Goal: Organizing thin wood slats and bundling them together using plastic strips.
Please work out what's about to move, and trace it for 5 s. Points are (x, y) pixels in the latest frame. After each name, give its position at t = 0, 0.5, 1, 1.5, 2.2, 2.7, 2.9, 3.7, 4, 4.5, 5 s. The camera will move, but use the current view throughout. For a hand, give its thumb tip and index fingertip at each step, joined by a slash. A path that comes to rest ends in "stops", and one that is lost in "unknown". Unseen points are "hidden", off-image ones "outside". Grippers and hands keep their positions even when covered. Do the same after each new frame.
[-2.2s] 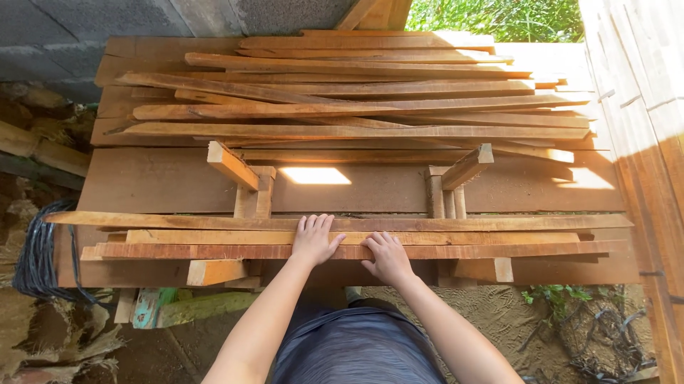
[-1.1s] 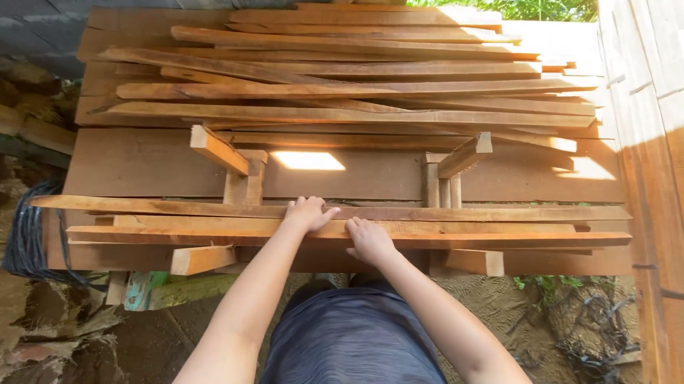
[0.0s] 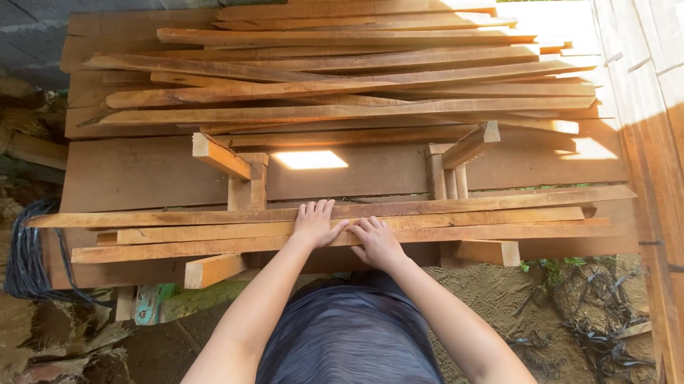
wood slat with dark knot: (351, 84) (351, 84) (351, 84) (351, 84) (358, 92) (351, 93) (352, 168) (350, 220) (351, 228) stops
left hand: (346, 222)/(332, 202) (345, 247)/(347, 227) (342, 246)/(343, 231) (368, 220)/(355, 225) (302, 107)/(297, 93) (282, 112)/(273, 96) (283, 187)/(275, 174) (298, 238)/(297, 218) (323, 241)/(308, 203) (342, 246)/(324, 211) (352, 246)/(338, 208)
right hand: (354, 248)/(352, 232) (342, 211)/(362, 206) (337, 215)/(363, 211) (340, 201)/(348, 197) (395, 99)/(401, 82) (406, 101)/(424, 85) (402, 158)/(420, 153) (380, 228)/(392, 213) (379, 236)/(392, 219) (364, 237)/(376, 221) (358, 236)/(364, 219)

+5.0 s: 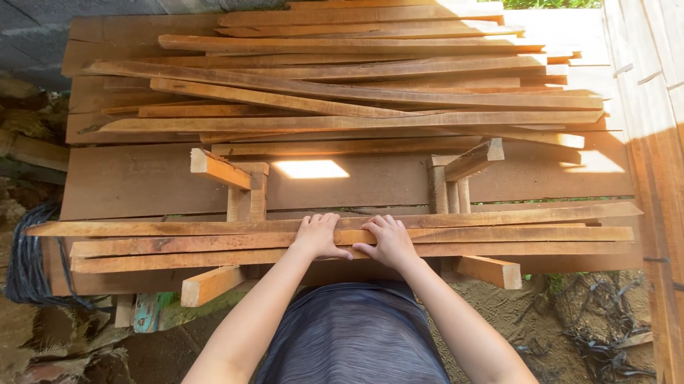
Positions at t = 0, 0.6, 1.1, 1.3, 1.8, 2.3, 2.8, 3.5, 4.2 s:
left hand: (351, 256)/(337, 217) (344, 255)/(338, 216) (344, 259)/(336, 217) (344, 259)/(335, 217) (344, 262)/(335, 213) (343, 264)/(340, 226) stops
right hand: (356, 247)/(363, 230) (360, 249)/(366, 232) (346, 247)/(350, 229) (344, 244)/(349, 227) (345, 238)/(349, 216) (329, 209)/(355, 220) (333, 208)/(357, 218) (335, 212)/(356, 228) (341, 212)/(355, 220)

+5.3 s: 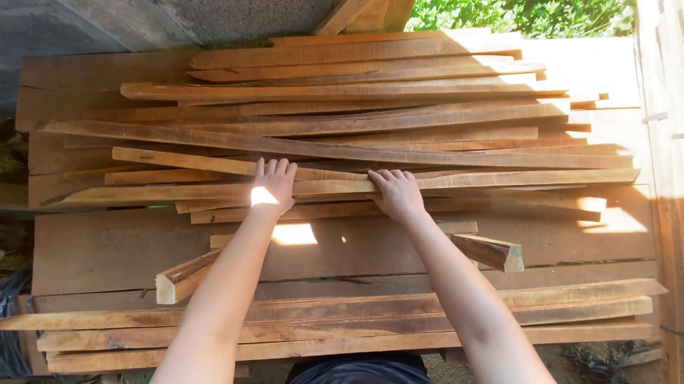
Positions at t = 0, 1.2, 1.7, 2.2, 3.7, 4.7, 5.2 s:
curved dark brown wood slat: (337, 151) (344, 153) (367, 160) (367, 227) (349, 309) stops
left hand: (290, 202)/(291, 171) (295, 157)/(291, 138) (289, 172)/(283, 144) (284, 236)/(281, 206) (336, 331)/(326, 299) stops
right hand: (374, 199)/(371, 172) (389, 168)/(391, 147) (401, 173)/(404, 149) (454, 253)/(455, 227) (362, 323)/(368, 302) (359, 319)/(363, 303) (357, 321)/(362, 303)

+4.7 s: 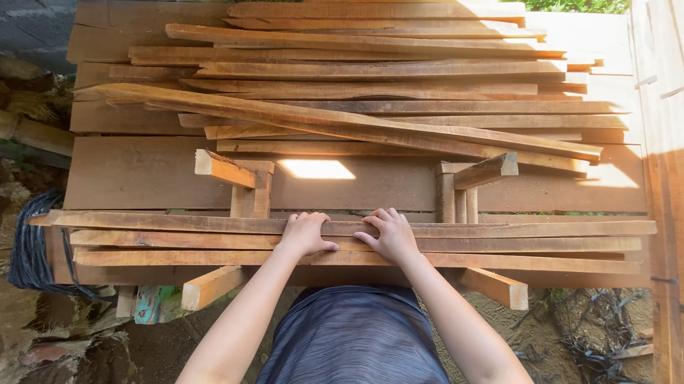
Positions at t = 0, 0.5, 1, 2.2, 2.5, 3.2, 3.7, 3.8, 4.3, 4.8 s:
left hand: (334, 249)/(327, 223) (335, 249)/(328, 222) (336, 250)/(329, 222) (337, 270)/(330, 219) (337, 259)/(327, 222) (336, 257)/(325, 226) (338, 253)/(329, 219) (338, 250)/(329, 219) (339, 244)/(326, 226) (341, 239)/(330, 224)
right hand: (359, 235)/(364, 222) (357, 237)/(363, 222) (358, 236)/(364, 222) (346, 243)/(368, 227) (347, 241)/(360, 225) (360, 231)/(363, 220) (356, 228)/(363, 222) (358, 228)/(363, 222) (350, 226)/(359, 215) (352, 227)/(361, 211)

